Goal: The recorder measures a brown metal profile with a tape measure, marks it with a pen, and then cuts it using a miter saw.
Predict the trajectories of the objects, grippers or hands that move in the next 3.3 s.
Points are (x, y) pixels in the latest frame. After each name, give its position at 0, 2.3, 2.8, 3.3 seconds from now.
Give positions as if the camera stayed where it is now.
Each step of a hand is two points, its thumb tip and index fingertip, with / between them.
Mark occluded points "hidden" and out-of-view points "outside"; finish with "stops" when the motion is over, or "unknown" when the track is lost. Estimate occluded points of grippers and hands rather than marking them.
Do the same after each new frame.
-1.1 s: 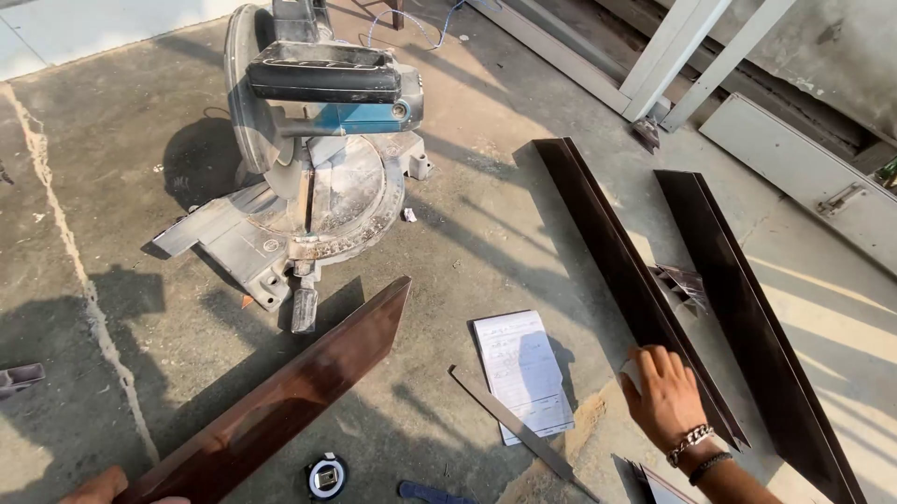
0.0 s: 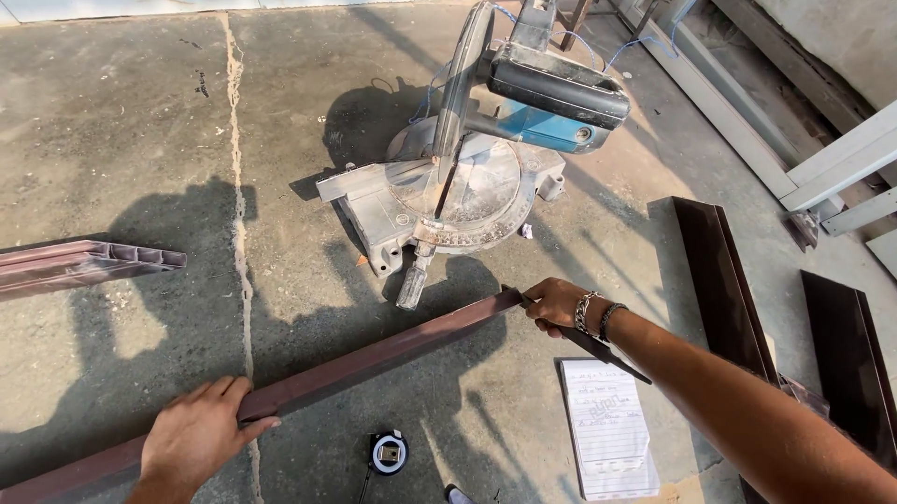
long brown metal profile: (273, 399) hidden outside outside

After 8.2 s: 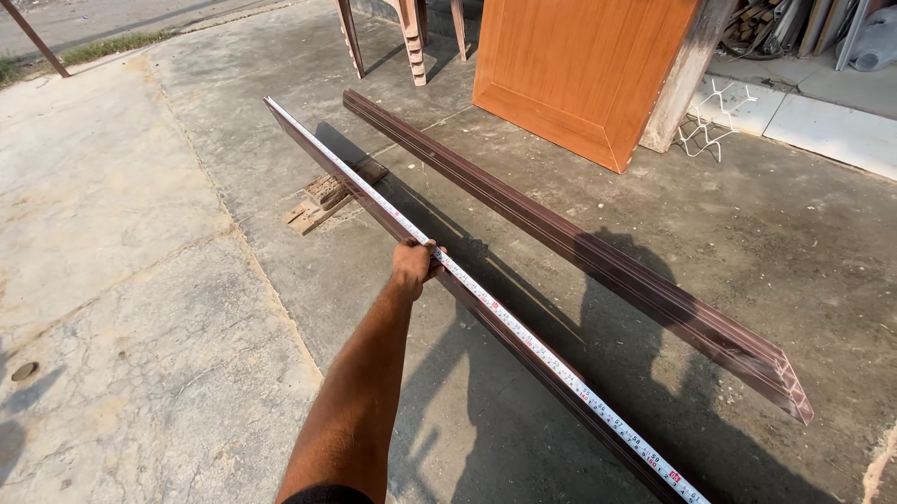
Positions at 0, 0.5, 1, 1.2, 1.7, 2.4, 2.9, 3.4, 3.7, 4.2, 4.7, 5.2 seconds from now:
long brown metal profile: (455, 280) (461, 283) (460, 295) (569, 416) stops
left hand: (431, 242)/(433, 244) (437, 247)/(439, 250) (459, 265)/(443, 256) (553, 308)/(548, 299) outside outside outside outside outside outside outside outside

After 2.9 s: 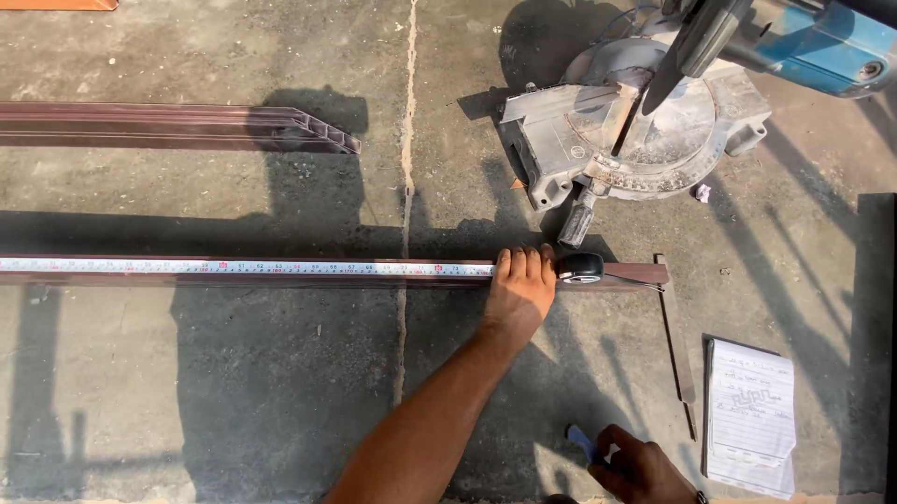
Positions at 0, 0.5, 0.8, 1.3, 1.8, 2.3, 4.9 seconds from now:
long brown metal profile: (294, 276) (294, 276) (294, 276) (294, 276) (294, 276) (294, 276) (377, 264)
blue pen-like marking knife: (589, 448) (556, 307) (537, 267) (488, 249) (496, 246) (520, 220) hidden
left hand: (540, 279)/(543, 244) (540, 293)/(537, 245) (544, 286)/(536, 261) (554, 280)/(557, 254) (547, 289)/(552, 264) (554, 280)/(553, 256) (356, 331)/(361, 255)
right hand: (598, 470)/(598, 444) (617, 322)/(556, 287) (530, 237)/(509, 228) (458, 255)/(449, 252) (460, 259)/(449, 256) (494, 231)/(474, 222) (536, 418)/(525, 389)

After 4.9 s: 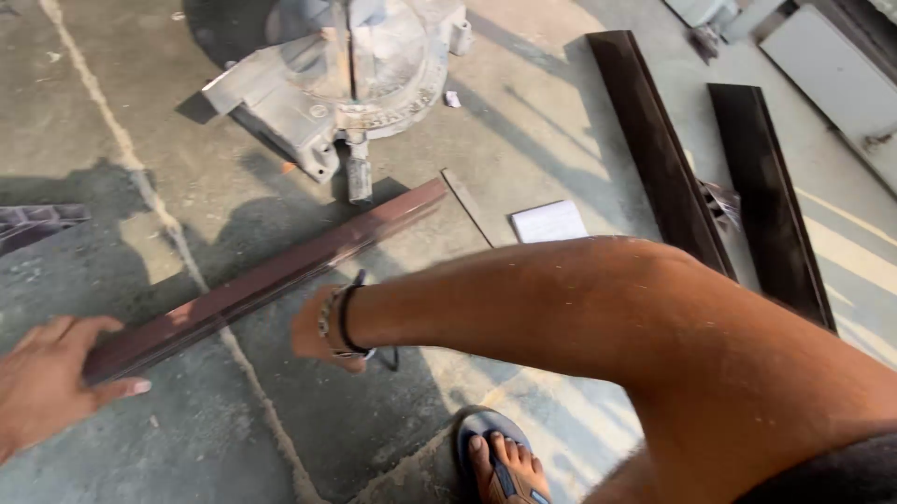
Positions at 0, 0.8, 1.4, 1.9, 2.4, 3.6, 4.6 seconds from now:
long brown metal profile: (210, 311) (58, 367) (64, 362) (64, 359) (58, 364) outside (190, 202)
blue pen-like marking knife: hidden (276, 272) (268, 270) (267, 267) (265, 267) (361, 343) (361, 343)
left hand: (150, 398)/(112, 322) (193, 317)/(178, 298) (196, 310)/(181, 294) (196, 309)/(182, 298) (195, 309)/(183, 298) (99, 464)/(87, 320) (211, 248)/(185, 165)
right hand: (362, 362)/(347, 345) (222, 292)/(240, 293) (216, 284)/(232, 280) (218, 282)/(232, 278) (218, 284)/(231, 280) (434, 241)/(370, 174) (406, 82)/(424, 62)

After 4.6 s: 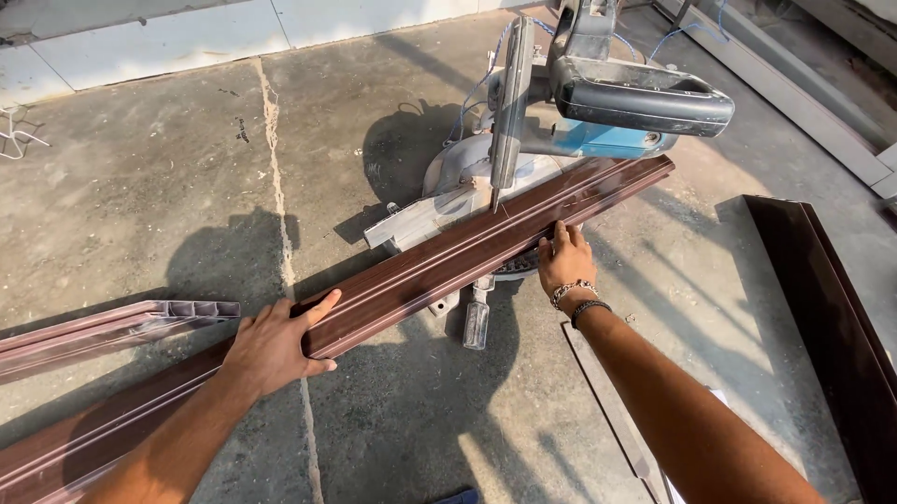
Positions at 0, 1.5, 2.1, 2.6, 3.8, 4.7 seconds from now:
long brown metal profile: (329, 325) (173, 395) (284, 334) (296, 328) (120, 427) (253, 365)
miter saw: (547, 147) (547, 147) (547, 147) (547, 147) (547, 147) (521, 122)
left hand: (336, 374)/(335, 293) (419, 284)/(413, 247) (445, 265)/(432, 235) (446, 262)/(436, 232) (430, 257)/(427, 258) (446, 260)/(437, 258)

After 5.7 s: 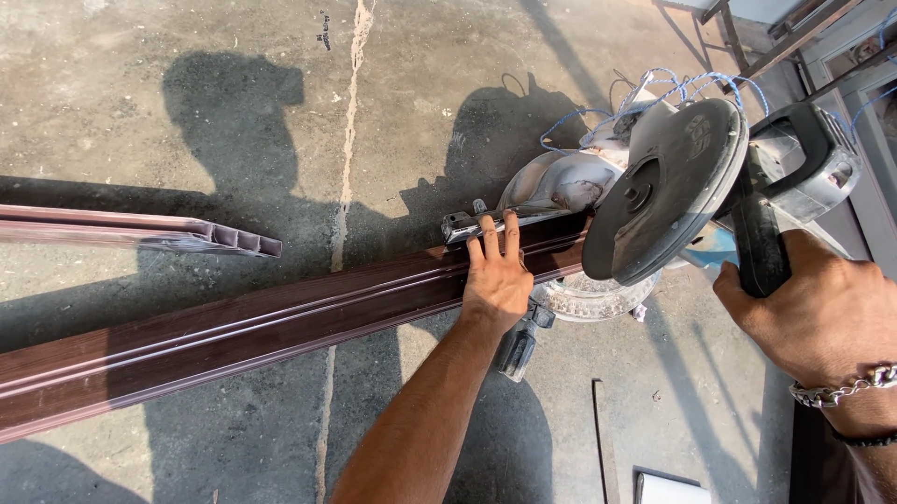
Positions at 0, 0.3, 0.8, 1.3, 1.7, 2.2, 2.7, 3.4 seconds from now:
long brown metal profile: (280, 322) (279, 317) (278, 317) (274, 321) (299, 324) (338, 308) (322, 428) outside
flat metal file: (605, 445) (605, 445) (605, 445) (605, 445) (605, 445) (597, 446) outside outside
miter saw: (659, 203) (653, 204) (647, 214) (636, 226) (654, 200) (634, 204) stops
left hand: (510, 289)/(496, 286) (507, 291)/(497, 288) (511, 287)/(502, 284) (511, 290)/(499, 285) (503, 286)/(506, 252) (366, 335)/(328, 284) (215, 449)/(214, 438) outside
right hand: (731, 274)/(780, 284) (721, 276)/(770, 286) (682, 301)/(731, 307) (642, 317)/(689, 322) (785, 278)/outside (596, 491)/(621, 468) outside outside

